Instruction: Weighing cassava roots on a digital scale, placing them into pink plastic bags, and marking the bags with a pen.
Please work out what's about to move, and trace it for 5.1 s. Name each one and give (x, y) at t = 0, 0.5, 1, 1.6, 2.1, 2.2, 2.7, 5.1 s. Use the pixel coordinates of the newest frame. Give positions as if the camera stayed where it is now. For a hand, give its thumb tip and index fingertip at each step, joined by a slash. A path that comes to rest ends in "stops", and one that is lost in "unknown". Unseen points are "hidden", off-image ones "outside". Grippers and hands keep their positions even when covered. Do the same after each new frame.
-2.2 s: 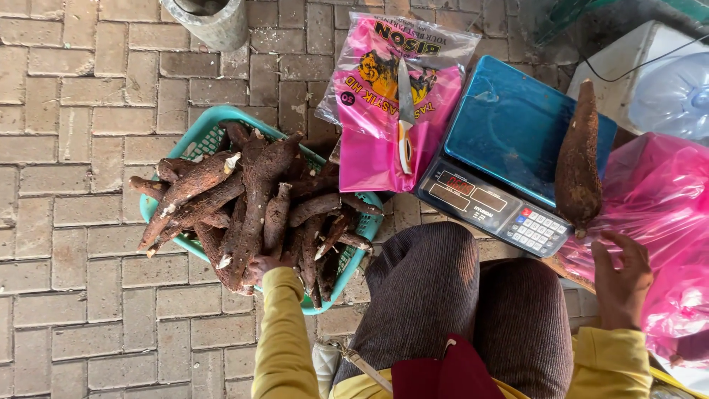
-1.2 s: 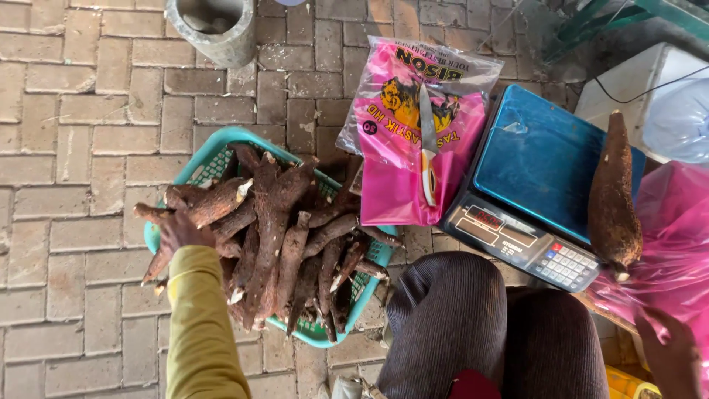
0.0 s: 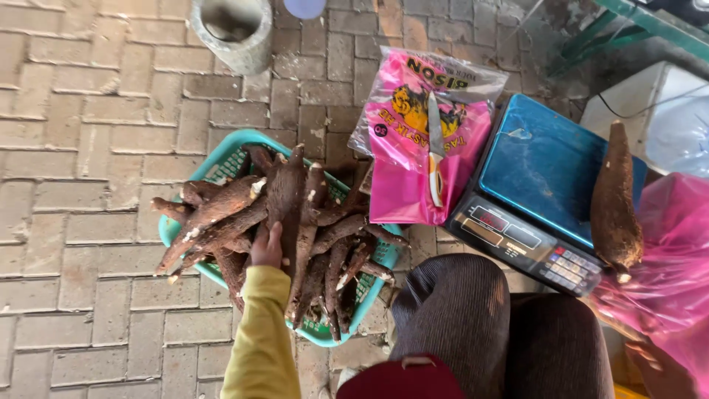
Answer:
long curved cassava root: (286, 205) (405, 229) (533, 284) (610, 203) (574, 184) stops
slender tapered cassava root: (225, 232) (225, 232) (225, 232) (225, 232) (225, 232) (225, 232) (225, 232) (312, 230)
left hand: (281, 225)/(279, 238) (381, 286)/(380, 244) (494, 290)/(540, 269) (337, 275)/(325, 254) (309, 282)/(300, 270) (288, 277)/(286, 273) (265, 275)/(249, 272) (312, 268)/(280, 242)
right hand: (628, 349)/(630, 338) (591, 304)/(556, 288) (534, 358)/(510, 304) (590, 216)/(567, 207) (554, 226)/(551, 220) (552, 240)/(552, 233) (479, 291)/(474, 297) (574, 232)/(618, 207)

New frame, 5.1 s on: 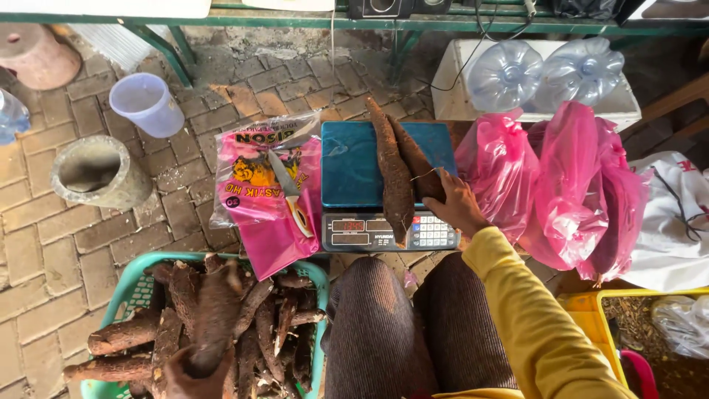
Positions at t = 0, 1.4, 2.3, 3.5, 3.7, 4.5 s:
slender tapered cassava root: (216, 316) (439, 143) (242, 299) (269, 339) stops
cassava root with white cut end: (166, 346) (166, 346) (166, 346) (166, 346) (166, 346) (188, 348)
left hand: (234, 350)/(192, 343) (254, 357)/(248, 348) (290, 341)/(258, 333) (247, 346)/(219, 336) (241, 349)/(218, 335) (213, 372)/(172, 387)
right hand: (426, 200)/(442, 165) (441, 174)/(464, 149) (321, 366)/(310, 355) (333, 350)/(330, 346) (335, 349)/(330, 345) (339, 334)/(337, 338)

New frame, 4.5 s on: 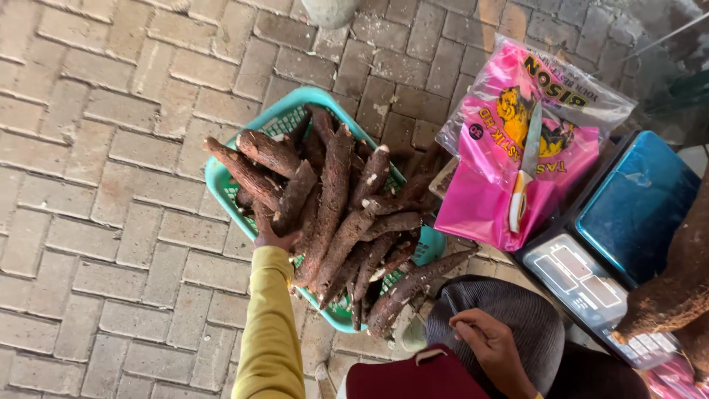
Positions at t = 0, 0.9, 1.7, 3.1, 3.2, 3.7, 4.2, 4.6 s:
cassava root with white cut end: (292, 199) (265, 236) (515, 275) (560, 295) (564, 293) (390, 248) (398, 248) (398, 248)
short stubby cassava root: hidden hidden (663, 317) outside stops
left hand: (299, 235)/(260, 216) (297, 266)/(273, 263) (463, 315)/(455, 271) (470, 336)/(484, 276) (468, 337)/(487, 279) (374, 279)/(355, 258) (350, 259)/(349, 247) (345, 242)/(313, 235)
right hand: (459, 324)/(452, 324) (466, 322)/(454, 321) (616, 350)/(615, 321) (607, 354)/(608, 344) (593, 357)/(596, 344) (579, 356)/(572, 345) (549, 347)/(545, 337) (539, 350)/(535, 340)

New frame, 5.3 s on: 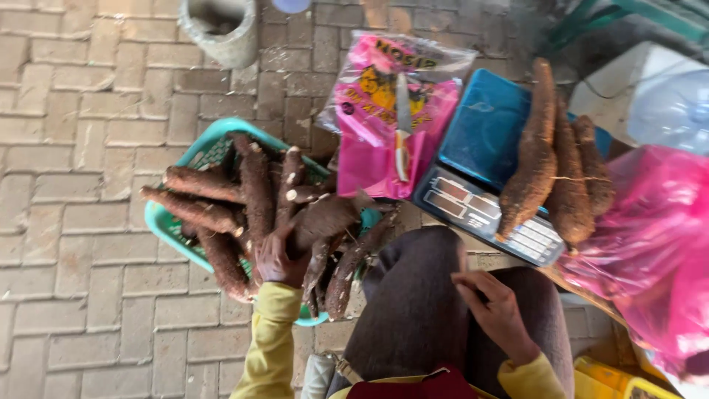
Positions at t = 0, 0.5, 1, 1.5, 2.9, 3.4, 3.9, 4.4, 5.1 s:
medium tapered cassava root: (325, 219) (476, 247) (586, 158) (587, 160) stops
filled pink plastic bag: (687, 283) (687, 283) (687, 283) (687, 283) (687, 283) (687, 283) (687, 283) (687, 283) (687, 250)
left hand: (309, 244)/(292, 227) (455, 247)/(465, 220) (338, 243)/(306, 217) (296, 246)/(261, 228) (265, 259)/(276, 239) (300, 253)/(286, 238) (336, 240)/(328, 221) (371, 220)/(366, 202) (370, 215)/(363, 195)
right hand: (460, 288)/(458, 274) (480, 301)/(492, 263) (574, 197)/(607, 182) (575, 213)/(606, 193) (512, 284)/(511, 278) (548, 301)/(546, 298) (564, 316)/(570, 298) (562, 331)/(564, 323) (593, 294)/(623, 288)

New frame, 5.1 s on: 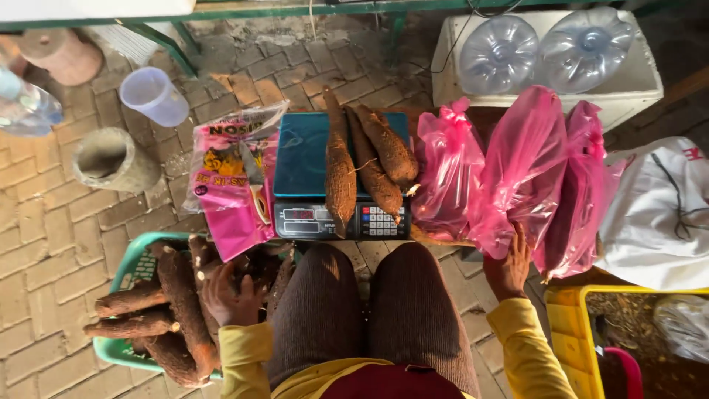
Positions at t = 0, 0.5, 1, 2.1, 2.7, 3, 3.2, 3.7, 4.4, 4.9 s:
short stubby cassava root: hidden hidden hidden (383, 153) (383, 153) (383, 153) (383, 153) (395, 146) (425, 211) (410, 215)
medium tapered cassava root: (388, 146) (388, 146) (388, 146) (318, 169) (179, 341) (195, 327) (204, 322) (199, 335) (215, 316) (213, 312)
filled pink plastic bag: (523, 172) (507, 161) (532, 177) stops
left hand: (247, 278)/(230, 266) (245, 293)/(231, 282) (254, 296)/(242, 284) (273, 282)/(267, 259) (201, 332)/(199, 340) (225, 333)/(205, 344) (233, 330)/(208, 338) (233, 325)/(210, 332) (244, 323)/(211, 337) unknown
right hand: (483, 245)/(500, 228) (490, 214)/(486, 208) (529, 209)/(542, 197) (338, 220)/(353, 190) (325, 321)/(318, 309) (371, 274)/(372, 268) (395, 243)/(397, 240) (405, 164)/(415, 149) (461, 224)/(437, 221) (449, 231)/(427, 226)

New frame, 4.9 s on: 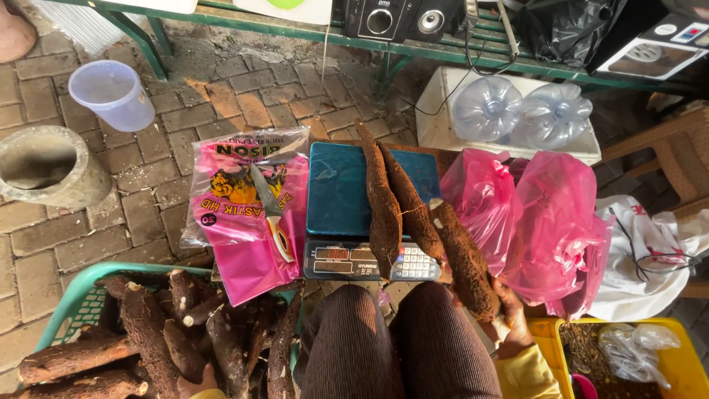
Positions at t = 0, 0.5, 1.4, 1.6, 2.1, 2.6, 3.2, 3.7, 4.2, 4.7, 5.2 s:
short stubby cassava root: (465, 263) (512, 258) (202, 348) (166, 383) hidden hidden hidden hidden hidden hidden hidden
empty pink plastic bag: hidden hidden hidden hidden (253, 242) (260, 236) (256, 240) (382, 335) (474, 333) (552, 325) (612, 320)
right hand: (498, 279)/(464, 270) (541, 281)/(506, 260) (322, 364)/(315, 357) (300, 327)/(304, 325) (243, 281)/(244, 238) (260, 253)/(270, 245) (260, 290)/(270, 288) (507, 345)/(500, 334) (597, 352)/(600, 351) unknown

